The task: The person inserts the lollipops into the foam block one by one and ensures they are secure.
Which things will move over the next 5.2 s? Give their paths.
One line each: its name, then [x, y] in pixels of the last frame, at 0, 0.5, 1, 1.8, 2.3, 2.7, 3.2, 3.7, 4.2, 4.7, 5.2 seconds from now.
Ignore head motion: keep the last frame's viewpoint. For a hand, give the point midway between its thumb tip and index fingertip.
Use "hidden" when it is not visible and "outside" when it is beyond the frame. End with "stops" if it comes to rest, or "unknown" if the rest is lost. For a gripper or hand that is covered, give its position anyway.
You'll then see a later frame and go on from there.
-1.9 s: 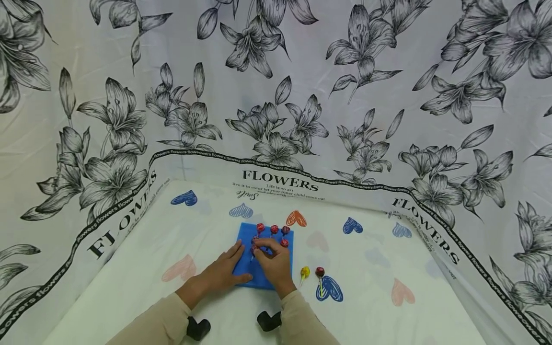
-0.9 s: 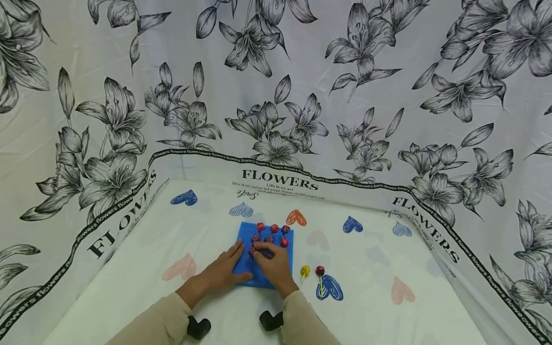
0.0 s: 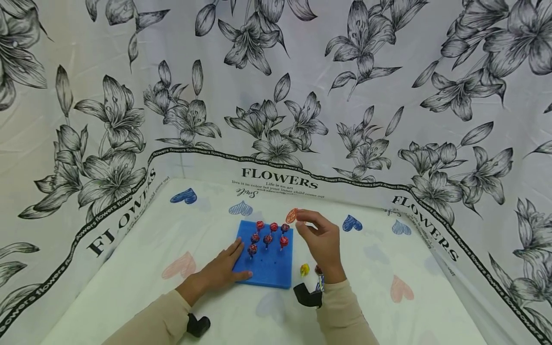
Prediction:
red lollipop with yellow stick: [318, 269] [318, 269] [318, 269] [318, 268] [322, 261] [326, 240] [320, 225] [307, 221] [288, 225] [277, 235] [269, 243]
right hand: [292, 221] [319, 226] [316, 248] [310, 265] [316, 257] [322, 237] [317, 222] [304, 218] [285, 224] [273, 234] [265, 242]

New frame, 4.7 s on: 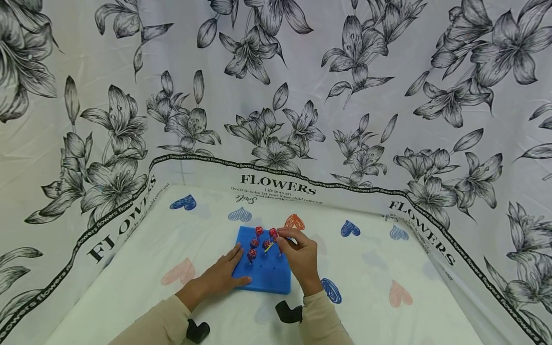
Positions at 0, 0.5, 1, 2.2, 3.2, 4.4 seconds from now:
red lollipop with yellow stick: [277, 238] [269, 247] [266, 251] stops
right hand: [273, 237] [265, 245] [260, 251] [265, 251] [305, 246] [294, 270]

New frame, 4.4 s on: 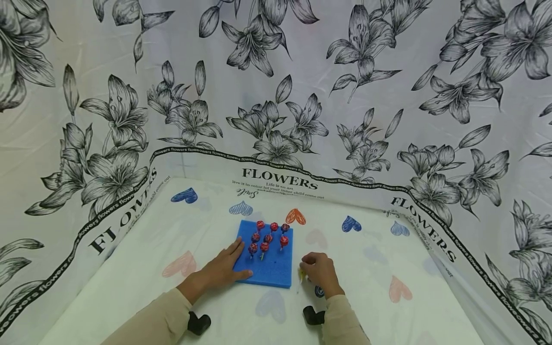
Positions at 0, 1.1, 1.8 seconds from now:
yellow lollipop: [303, 268] [300, 226] [280, 241]
right hand: [295, 265] [298, 223] [275, 238]

